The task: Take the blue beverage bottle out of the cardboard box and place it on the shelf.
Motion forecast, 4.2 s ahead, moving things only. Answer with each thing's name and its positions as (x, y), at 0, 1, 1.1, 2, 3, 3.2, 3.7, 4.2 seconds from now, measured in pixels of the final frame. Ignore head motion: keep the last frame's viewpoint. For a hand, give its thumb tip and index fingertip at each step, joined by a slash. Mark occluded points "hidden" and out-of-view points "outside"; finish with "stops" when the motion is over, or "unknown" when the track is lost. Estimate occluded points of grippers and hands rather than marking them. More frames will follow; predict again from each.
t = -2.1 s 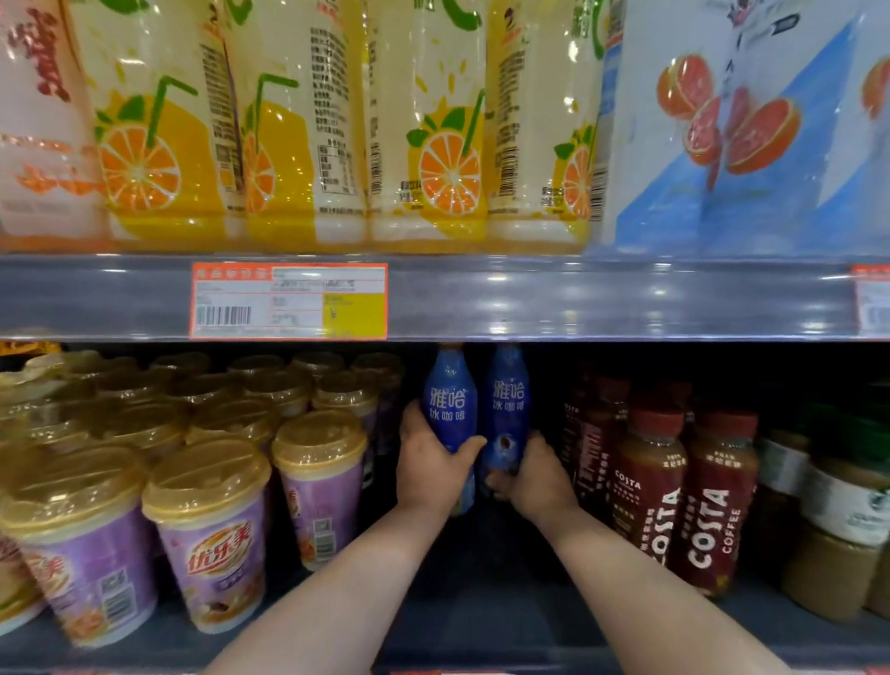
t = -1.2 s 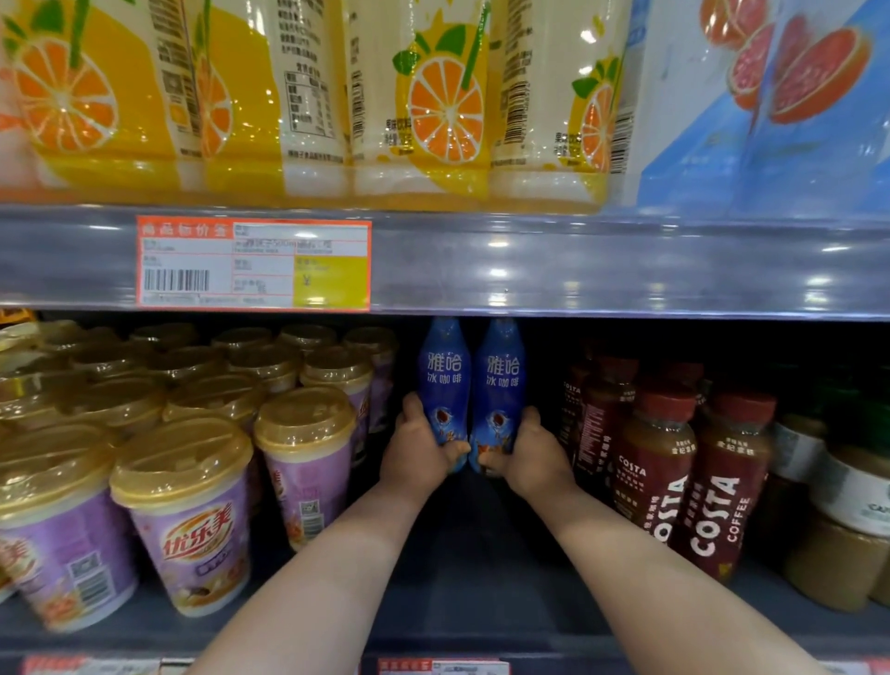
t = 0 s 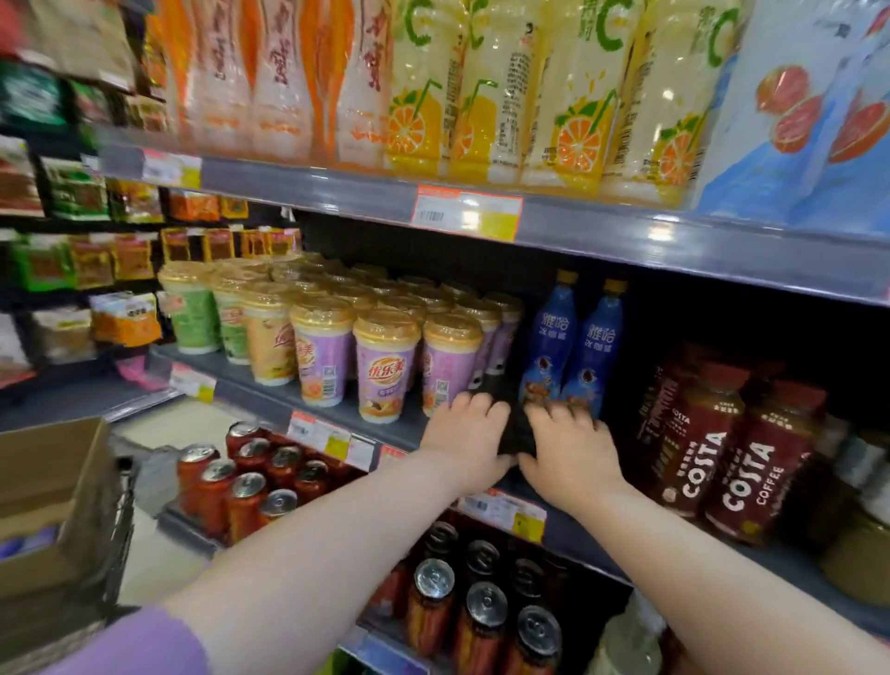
blue iced coffee bottle: hidden (19, 551) (19, 551) (19, 551) (19, 551) (19, 551) (38, 568) (47, 570)
left hand: (515, 450)/(503, 403) outside outside outside outside outside outside (8, 585)/outside
right hand: (514, 446)/(525, 403) outside outside outside (2, 540)/(44, 521) (13, 555)/(50, 540) (18, 577)/(63, 563) (25, 581)/(71, 565)

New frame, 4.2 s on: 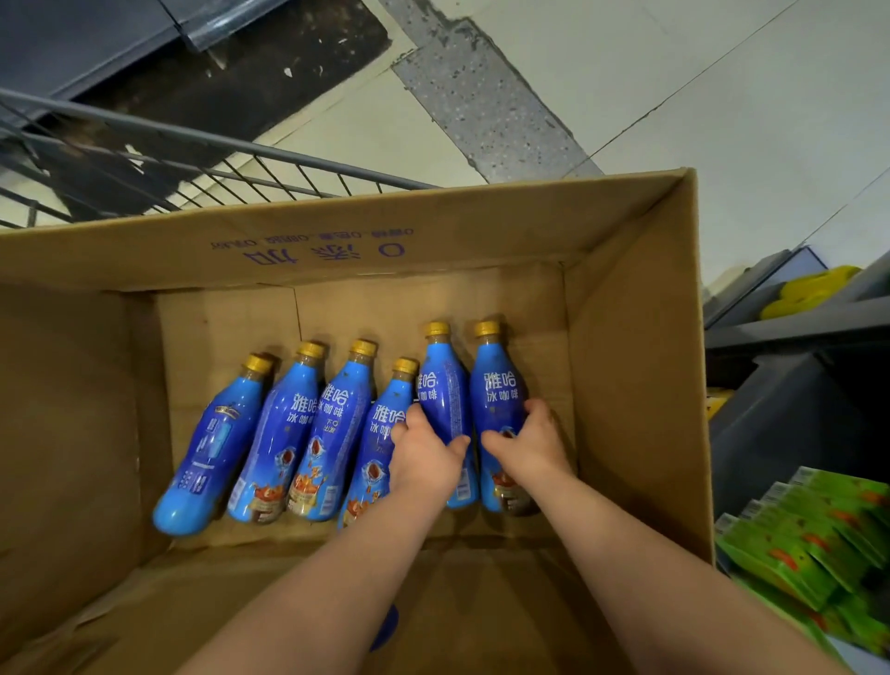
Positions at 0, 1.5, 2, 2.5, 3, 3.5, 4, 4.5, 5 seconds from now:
blue iced coffee bottle: (446, 415) (362, 469) outside hidden hidden hidden hidden hidden hidden
blue iced coffee bottle: (501, 418) (470, 498) outside hidden hidden hidden hidden hidden hidden
left hand: (463, 433)/(416, 405) (401, 472)/(357, 436) outside/(551, 647) unknown
right hand: (481, 433)/(518, 402) (426, 489)/(493, 464) outside unknown

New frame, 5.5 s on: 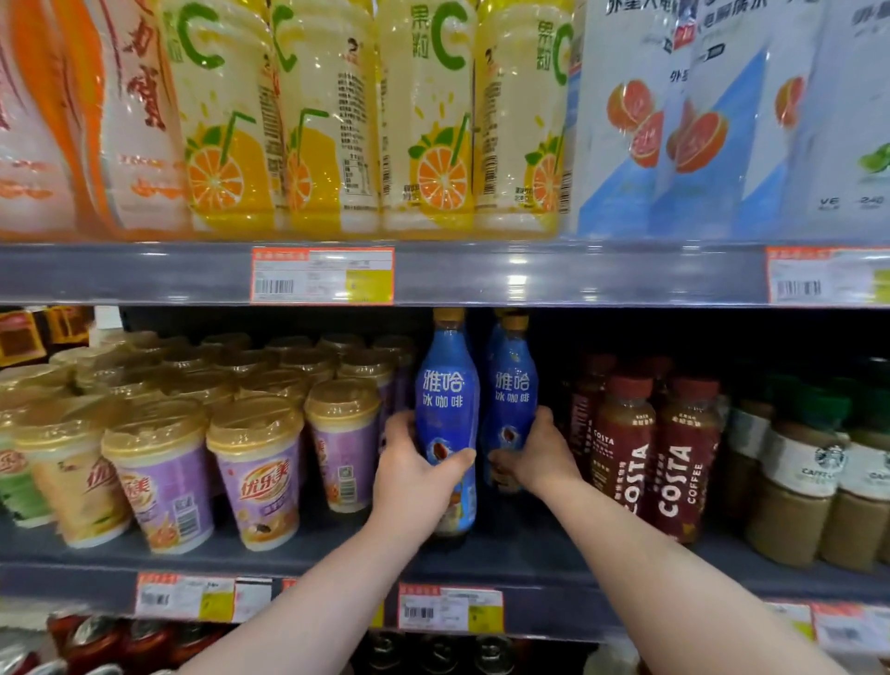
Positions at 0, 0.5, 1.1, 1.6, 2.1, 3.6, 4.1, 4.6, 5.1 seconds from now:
blue iced coffee bottle: (446, 423) (453, 401) (456, 400) stops
left hand: (471, 451)/(427, 415) (477, 438)/(443, 411) (477, 436)/(444, 411) (478, 473)/(441, 425) (391, 561)/(365, 506) unknown
right hand: (490, 452)/(521, 419) (492, 454)/(518, 419) (491, 455)/(516, 422) (491, 475)/(523, 402) (390, 542)/(378, 483) outside outside outside outside

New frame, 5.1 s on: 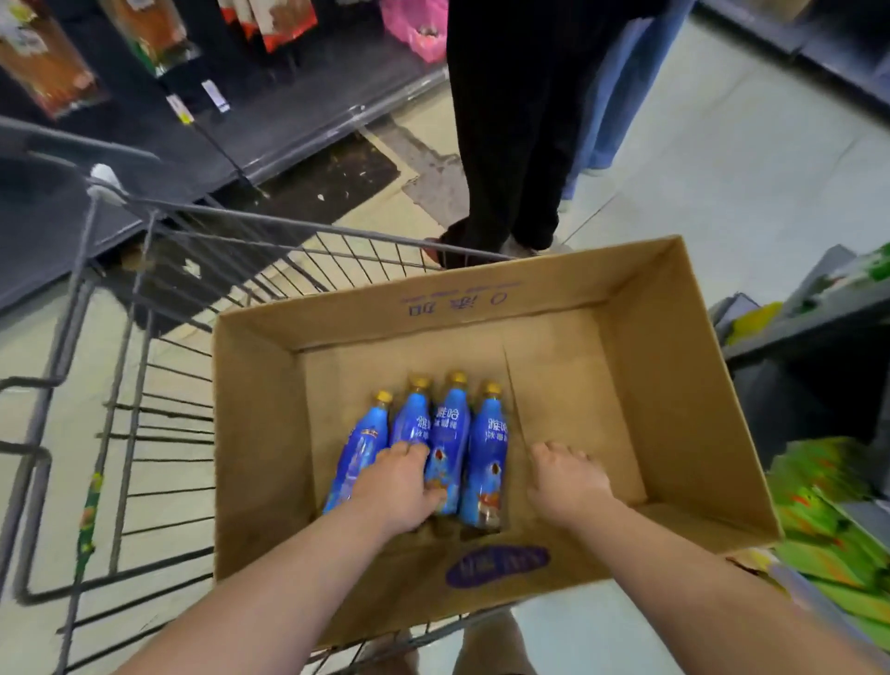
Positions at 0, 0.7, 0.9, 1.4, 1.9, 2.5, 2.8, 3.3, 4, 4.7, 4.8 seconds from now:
blue iced coffee bottle: (448, 444) (452, 439) (457, 442) (475, 446) (477, 454) (503, 417) (572, 441) outside hidden hidden hidden
blue iced coffee bottle: (485, 458) (486, 458) (501, 458) (539, 448) (540, 445) (587, 444) (672, 490) outside hidden hidden hidden
left hand: (444, 484)/(422, 448) (465, 458)/(433, 424) (468, 458)/(432, 426) (491, 458)/(445, 428) (495, 462)/(461, 444) (528, 428)/(490, 400) (597, 452)/(557, 416) outside unknown
right hand: (533, 478)/(534, 450) (469, 472)/(492, 460) (480, 473)/(502, 464) (521, 464)/(550, 450) (517, 460)/(543, 446) (555, 450)/(591, 442) (623, 480)/(669, 479) outside unknown

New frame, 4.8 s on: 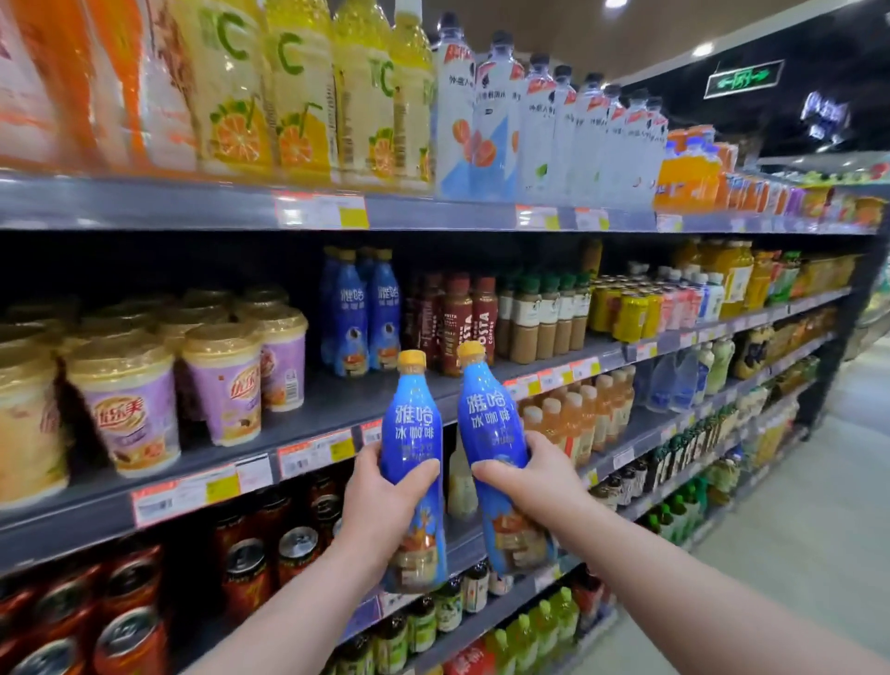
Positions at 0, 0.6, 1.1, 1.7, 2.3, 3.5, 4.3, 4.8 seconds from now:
blue iced coffee bottle: (413, 470) (373, 370) (395, 328) (371, 323) (361, 323) (358, 314) (358, 314) hidden
blue iced coffee bottle: (498, 457) (419, 327) (410, 322) (405, 322) (397, 319) (393, 310) (393, 310) hidden
left hand: (433, 461)/(403, 445) (383, 366)/(355, 361) (405, 330)/(365, 320) (379, 337)/(350, 315) (376, 361)/(348, 339) (372, 357)/(336, 333) (285, 512)/(218, 480) unknown
right hand: (471, 463)/(494, 444) (397, 337)/(415, 331) (394, 340)/(403, 321) (393, 355)/(403, 326) (385, 357)/(392, 330) (387, 352)/(402, 303) (297, 474)/(270, 430) unknown

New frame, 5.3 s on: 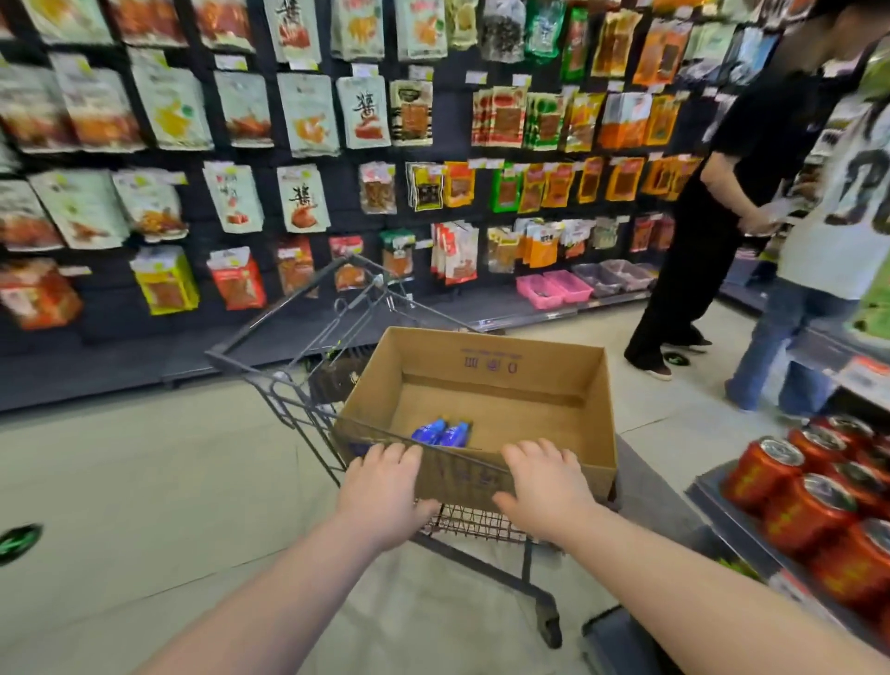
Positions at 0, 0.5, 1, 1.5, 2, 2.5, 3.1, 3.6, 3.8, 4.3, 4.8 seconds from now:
blue iced coffee bottle: (428, 434) (428, 434) (428, 434) (428, 434) (417, 448) (419, 454) (453, 397) (520, 380) (564, 416) outside outside
blue iced coffee bottle: (455, 437) (455, 437) (455, 437) (455, 437) (445, 449) (448, 459) (484, 405) (550, 394) (600, 446) outside hidden
left hand: (442, 494)/(420, 438) (433, 405)/(417, 375) (428, 400)/(423, 380) (419, 424)/(416, 412) (424, 450)/(415, 440) (429, 457)/(419, 450) (464, 401)/(456, 390) (531, 385)/(524, 370) (579, 425)/(573, 402) outside unknown
right hand: (491, 486)/(499, 448) (486, 398)/(488, 375) (471, 395)/(480, 383) (455, 424)/(465, 419) (435, 443)/(463, 446) (434, 454)/(453, 459) (469, 400)/(490, 405) (532, 386)/(562, 390) (580, 440)/(609, 443) outside unknown

